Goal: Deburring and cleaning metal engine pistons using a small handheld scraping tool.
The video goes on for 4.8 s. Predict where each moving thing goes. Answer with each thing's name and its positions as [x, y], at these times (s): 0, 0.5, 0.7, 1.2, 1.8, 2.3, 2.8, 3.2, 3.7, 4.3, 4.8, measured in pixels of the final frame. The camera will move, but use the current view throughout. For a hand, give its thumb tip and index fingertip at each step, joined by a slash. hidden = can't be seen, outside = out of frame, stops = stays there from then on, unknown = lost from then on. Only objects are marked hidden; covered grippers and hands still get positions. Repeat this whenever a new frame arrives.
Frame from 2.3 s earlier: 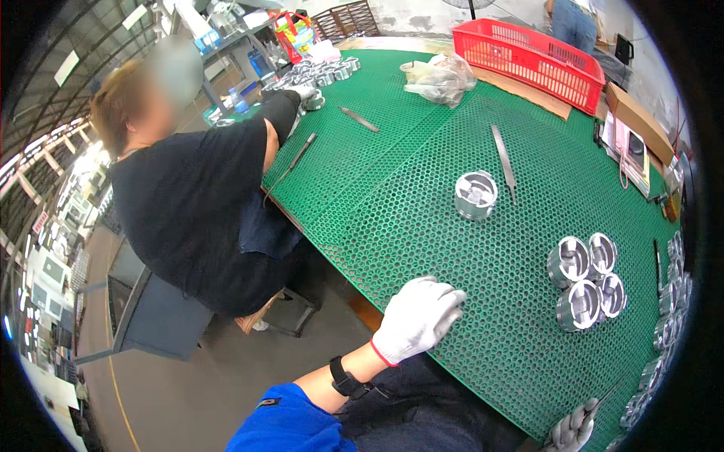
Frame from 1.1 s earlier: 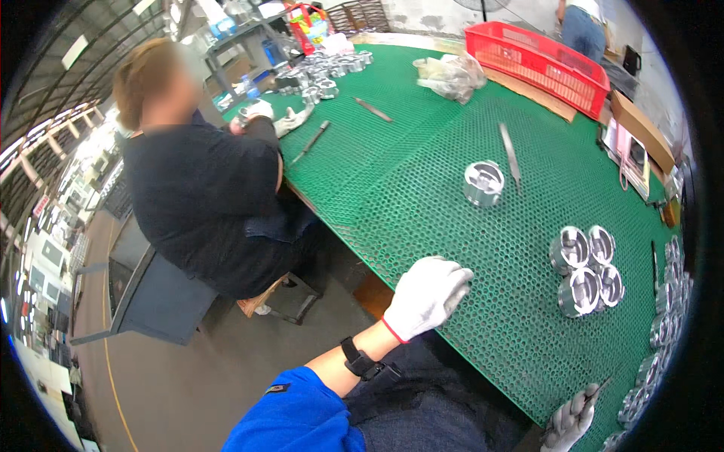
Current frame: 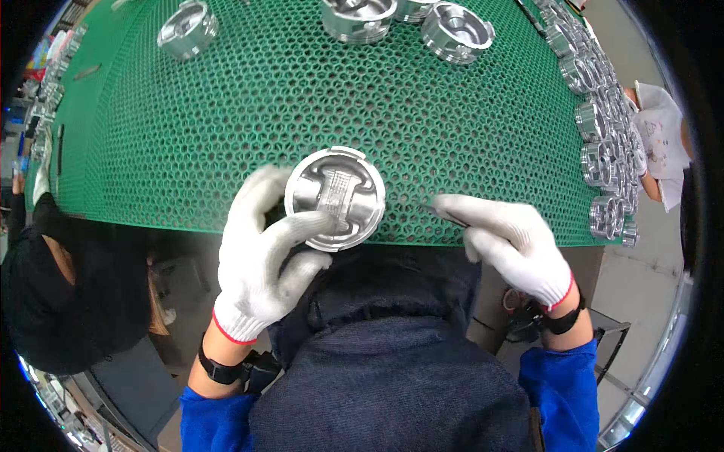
thin metal scraping tool: [446, 215] [409, 193] [408, 187] [468, 174] [426, 209] [400, 229] [496, 170] [502, 163] [510, 170] [528, 157] [384, 160]
silver metal piston: [335, 199] [342, 204] [340, 201] [344, 202] [360, 188] [358, 182] [344, 171] [88, 117] [95, 109] stops
silver metal piston: [359, 16] [359, 16] [359, 16] [359, 16] [359, 16] [359, 16] [359, 16] [359, 16] [359, 16] [334, 91] [326, 192]
silver metal piston: [187, 31] [187, 31] [187, 31] [187, 31] [187, 31] [187, 31] [187, 31] [187, 31] [135, 53] stops
left hand: [327, 251]/[320, 220] [343, 256]/[326, 229] [346, 257]/[328, 229] [322, 255]/[315, 201] [355, 242]/[345, 214] [355, 241]/[345, 214] [323, 217]/[316, 186] [104, 123]/[87, 118] [153, 58]/[138, 48] [326, 143]/[336, 115] [332, 248]/[320, 220]
right hand: [473, 230]/[441, 192] [450, 197]/[419, 183] [457, 205]/[427, 185] [487, 232]/[431, 211] [467, 212]/[442, 191] [442, 251]/[417, 220] [497, 192]/[475, 174] [505, 187]/[481, 168] [515, 193]/[485, 173] [533, 175]/[503, 145] [440, 179]/[411, 158]

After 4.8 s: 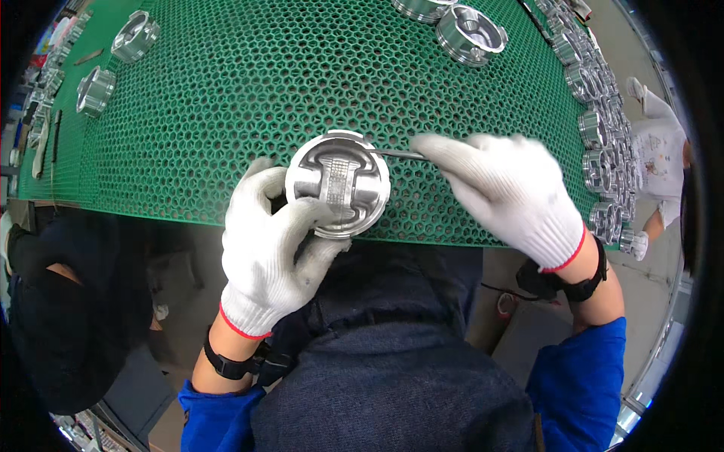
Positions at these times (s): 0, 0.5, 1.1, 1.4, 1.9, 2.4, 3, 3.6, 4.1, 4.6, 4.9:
thin metal scraping tool: [398, 154] [393, 234] [474, 183] [430, 179] [398, 230] [510, 173] [505, 193] [502, 192] [414, 163] [393, 232] [517, 144]
silver metal piston: [337, 184] [340, 187] [354, 173] [356, 173] [355, 176] [355, 175] [157, 51] stops
silver metal piston: [471, 35] [471, 35] [471, 35] [471, 35] [471, 35] [471, 35] [471, 35] [410, 89] [350, 179] [350, 175] [360, 158]
left hand: [339, 243]/[330, 212] [342, 242]/[332, 217] [349, 231]/[342, 183] [353, 230]/[343, 197] [340, 231]/[343, 207] [336, 305]/[330, 212] [177, 58]/[170, 29] [394, 140]/[408, 112] [342, 234]/[338, 205] [357, 234]/[343, 207] [354, 230]/[333, 164]
right hand: [453, 176]/[427, 153] [435, 253]/[408, 225] [504, 200]/[484, 170] [471, 202]/[449, 172] [434, 259]/[405, 231] [510, 202]/[485, 182] [508, 212]/[483, 189] [505, 220]/[479, 192] [462, 196]/[437, 170] [429, 267]/[396, 241] [530, 197]/[485, 176]

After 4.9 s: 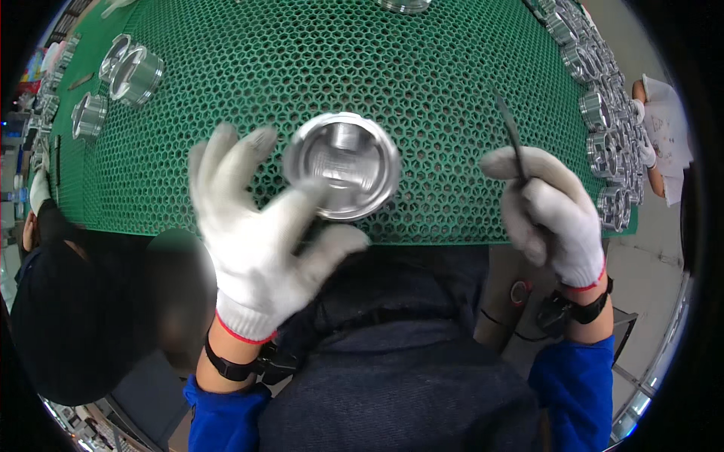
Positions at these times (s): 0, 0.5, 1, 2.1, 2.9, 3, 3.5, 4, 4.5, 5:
thin metal scraping tool: [511, 136] [416, 188] [386, 228] [497, 186] [479, 176] [459, 186] [410, 220] [390, 288] [436, 159] [412, 221]
silver metal piston: [342, 165] [346, 176] [345, 171] [88, 139] [109, 124] [109, 124] [109, 124] hidden hidden hidden
silver metal piston: [404, 5] [404, 5] [404, 5] [404, 5] [343, 177] [351, 177] [349, 186] [354, 188] [349, 176] [354, 172]
left hand: [346, 236]/[316, 172] [345, 229]/[334, 201] [344, 227]/[334, 201] [130, 139]/[110, 116] [333, 223]/[335, 190] [344, 235]/[345, 197] [352, 242]/[338, 215] [345, 247]/[334, 209] [344, 232]/[337, 191] [346, 227]/[339, 204]
right hand: [528, 194]/[479, 172] [470, 200]/[442, 177] [428, 256]/[396, 231] [504, 203]/[475, 182] [493, 219]/[468, 182] [482, 216]/[458, 182] [469, 226]/[440, 202] [442, 284]/[399, 257] [485, 181]/[459, 155] [456, 242]/[431, 215]

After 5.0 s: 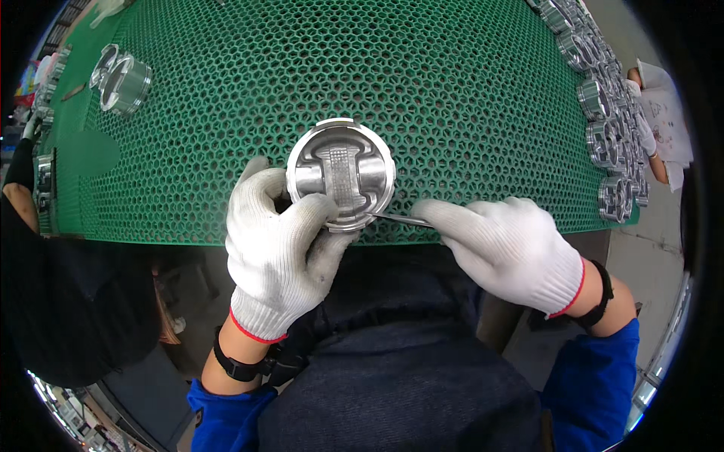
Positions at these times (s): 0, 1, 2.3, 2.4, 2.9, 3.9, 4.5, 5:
thin metal scraping tool: [404, 220] [425, 219] hidden hidden [329, 91] [513, 145] [401, 167] [383, 242]
silver metal piston: [340, 175] [69, 159] hidden hidden hidden hidden hidden hidden
silver metal piston: hidden hidden [603, 210] [611, 223] [392, 114] [382, 105] [331, 194] [331, 194]
silver metal piston: hidden hidden [602, 160] [610, 173] [303, 90] [245, 46] stops
silver metal piston: hidden hidden hidden hidden [350, 22] [334, 23] stops
silver metal piston: hidden hidden hidden hidden [425, 24] [417, 45] stops
left hand: [337, 230]/[328, 207] [183, 176]/[157, 125] [272, 181]/[274, 149] [297, 185]/[296, 150] [406, 417]/[421, 382] [319, 143]/[357, 98] [339, 251]/[326, 220] [338, 248]/[326, 225]
right hand: [450, 239]/[423, 213] [437, 248]/[415, 197] [612, 200]/[611, 163] [624, 209]/[623, 178] [397, 86]/[348, 69] [523, 176]/[491, 139] [452, 194]/[419, 174] [421, 260]/[386, 233]

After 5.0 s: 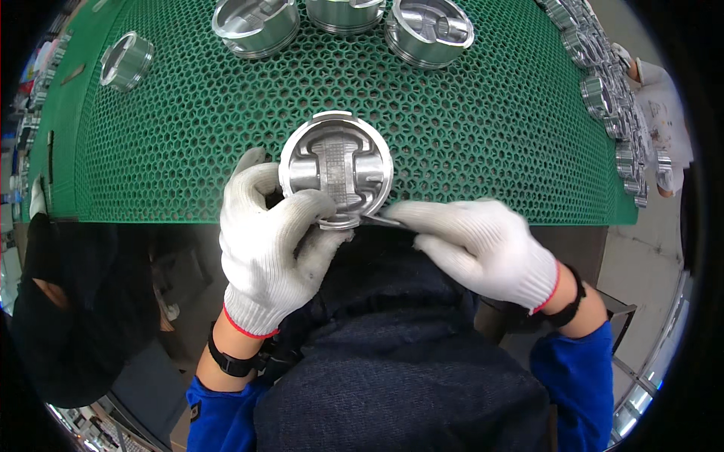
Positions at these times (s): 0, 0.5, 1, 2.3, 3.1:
thin metal scraping tool: [387, 221] [457, 176] [405, 147] [511, 131] [411, 180]
silver metal piston: [336, 169] [324, 130] [335, 155] [121, 116] [121, 116]
silver metal piston: [256, 24] [256, 24] [256, 24] [273, 26] [327, 183]
left hand: [340, 228]/[329, 202] [326, 196]/[315, 134] [336, 215]/[322, 186] [285, 69]/[279, 40] [342, 243]/[319, 216]
right hand: [426, 242]/[391, 212] [481, 215]/[439, 201] [461, 165]/[431, 137] [513, 168]/[485, 148] [464, 210]/[435, 177]

